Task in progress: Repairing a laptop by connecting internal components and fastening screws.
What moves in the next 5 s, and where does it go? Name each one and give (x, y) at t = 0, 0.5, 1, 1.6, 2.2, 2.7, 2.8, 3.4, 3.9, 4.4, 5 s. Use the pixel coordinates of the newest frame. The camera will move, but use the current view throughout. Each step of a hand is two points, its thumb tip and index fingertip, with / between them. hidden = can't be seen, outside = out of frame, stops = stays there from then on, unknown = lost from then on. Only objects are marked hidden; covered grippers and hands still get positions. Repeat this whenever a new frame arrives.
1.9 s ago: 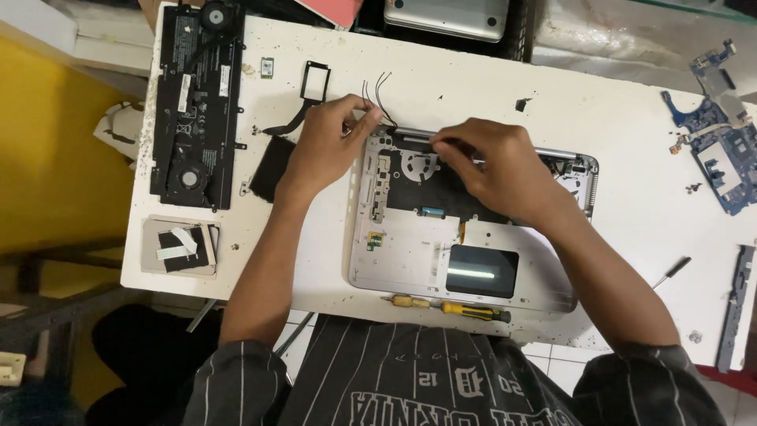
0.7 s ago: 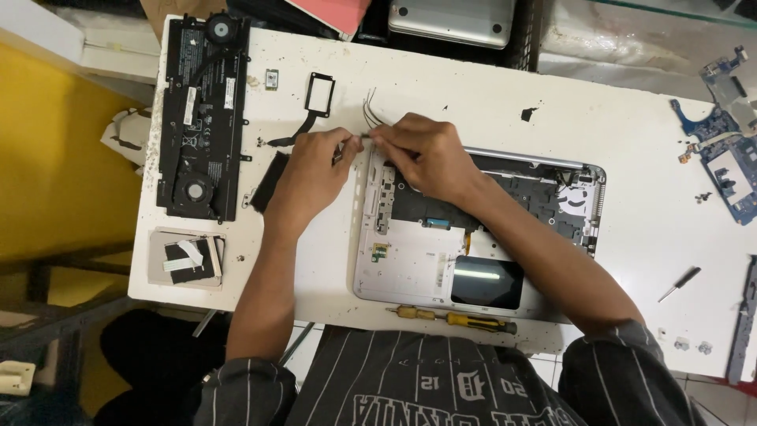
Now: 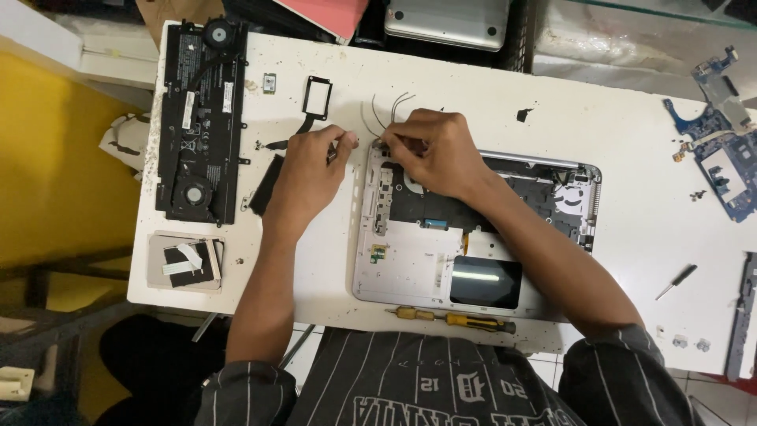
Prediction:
small black brush: (400, 142) (380, 147) (384, 160) (384, 160) (390, 149) (395, 135) (386, 167) (425, 157) (465, 146) (501, 320) (507, 301)
small metal connector part: (334, 149) (335, 149) (334, 150) (336, 150) (334, 149) (333, 149) (331, 148) (332, 146) (340, 153) (361, 166) hidden
left hand: (353, 134)/(350, 147) (353, 137)/(352, 147) (353, 135)/(351, 148) (359, 134)/(358, 147) (356, 130)/(354, 147) (353, 130)/(353, 148) (353, 130)/(353, 148) (354, 133)/(352, 140) (367, 140)/(357, 150) (382, 169)/(370, 164) (384, 150)/(378, 154)
right hand: (389, 138)/(379, 131) (380, 145)/(370, 138) (372, 163)/(363, 160) (377, 161)/(370, 160) (375, 151)/(369, 145) (381, 134)/(377, 130) (376, 167)/(375, 163) (377, 134)/(382, 132) (477, 146)/(471, 139) (511, 320)/(492, 320) (520, 296)/(502, 303)

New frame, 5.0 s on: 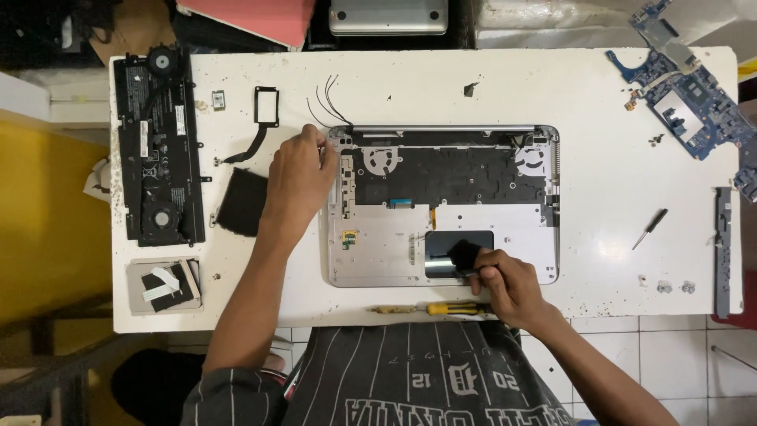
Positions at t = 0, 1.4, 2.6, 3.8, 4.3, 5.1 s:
silver laptop chassis: (442, 205) (432, 158) stops
small black brush: (472, 272) (558, 68) (449, 156) (385, 214) (349, 199) (343, 218)
small metal connector part: hidden (391, 172) (414, 165) (358, 139) (342, 135) (322, 139)
left hand: (328, 145)/(325, 150) (407, 166)/(392, 171) (406, 162)/(416, 150) (353, 138)/(354, 135) (334, 138)/(341, 137) (314, 139)/(312, 145)
right hand: (482, 265)/(469, 276) (562, 61)/(558, 60) (449, 160)/(448, 158) (385, 227)/(377, 223) (353, 205)/(349, 203) (340, 233)/(336, 232)

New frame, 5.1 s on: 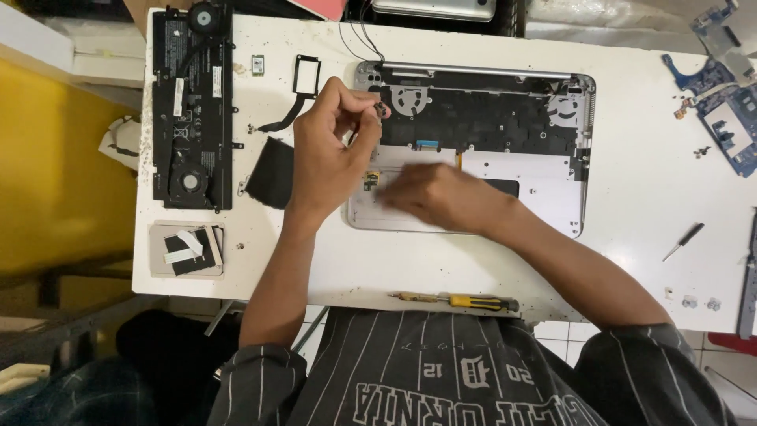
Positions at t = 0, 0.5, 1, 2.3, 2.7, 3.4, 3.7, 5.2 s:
small black brush: (386, 196) (481, 204) (451, 194) (433, 216) (448, 221) (490, 236) (493, 171) (538, 213)
small metal connector part: (381, 110) (408, 132) (428, 150) (427, 158) (428, 160) (433, 161) (433, 159) hidden
left hand: (373, 110)/(370, 116) (416, 163)/(421, 169) (448, 149)/(432, 151) (448, 159)/(435, 160) (447, 158)/(436, 161) (450, 163)/(440, 163) (458, 161)/(441, 161) (491, 218)/(486, 204)
right hand: (382, 211)/(376, 211) (475, 216)/(471, 208) (449, 211)/(442, 204) (428, 221)/(425, 223) (447, 225)/(443, 224) (489, 245)/(484, 247) (489, 181)/(486, 174) (538, 223)/(537, 229)

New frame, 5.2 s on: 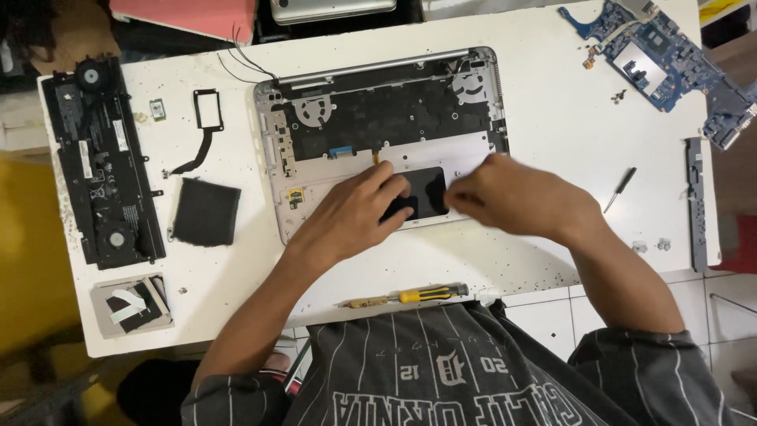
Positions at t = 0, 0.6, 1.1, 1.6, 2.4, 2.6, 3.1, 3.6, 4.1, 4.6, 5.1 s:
small black brush: (454, 198) (448, 193) (489, 203) (508, 179) (439, 172) (402, 156) (265, 157) (255, 187) (252, 193) (263, 199) (357, 186)
small metal connector part: hidden hidden hidden hidden hidden hidden (129, 201) (141, 195) (141, 195) (226, 191) (295, 188)
left hand: (407, 213)/(401, 200) (415, 232)/(410, 201) (430, 231)/(418, 212) (430, 228)/(417, 219) (440, 233)/(427, 217) (436, 235)/(423, 221) (70, 203)/(160, 186) (88, 195)/(175, 181) (89, 190)/(179, 180) (130, 152)/(214, 176) (317, 182)/(319, 190)
right hand: (454, 209)/(458, 214) (448, 205)/(459, 210) (489, 212)/(498, 223) (504, 190)/(498, 189) (438, 178)/(433, 168) (400, 159)/(400, 151) (259, 158)/(264, 148) (252, 194)/(256, 187) (254, 207)/(253, 204) (265, 210)/(263, 204) (339, 196)/(346, 184)

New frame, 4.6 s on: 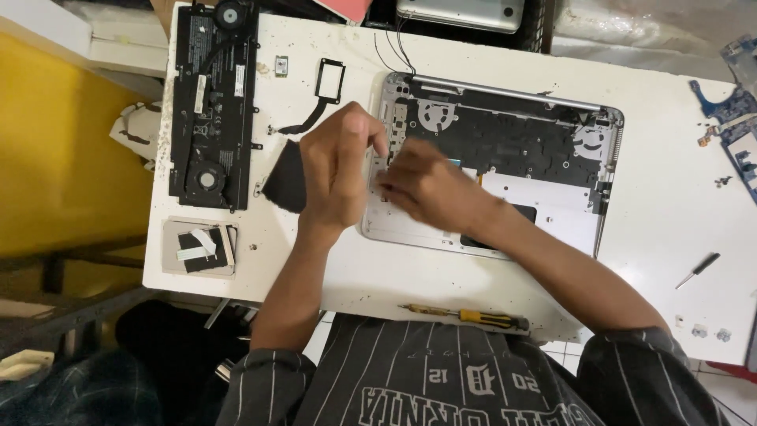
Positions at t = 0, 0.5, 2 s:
small black brush: (386, 186) (501, 202) (498, 281)
small metal connector part: (383, 173) (439, 187) hidden
left hand: (349, 115)/(387, 157) (478, 190)/(449, 194) (502, 249)/(505, 235)
right hand: (378, 196)/(377, 190) (467, 205)/(478, 196) (519, 225)/(515, 217)

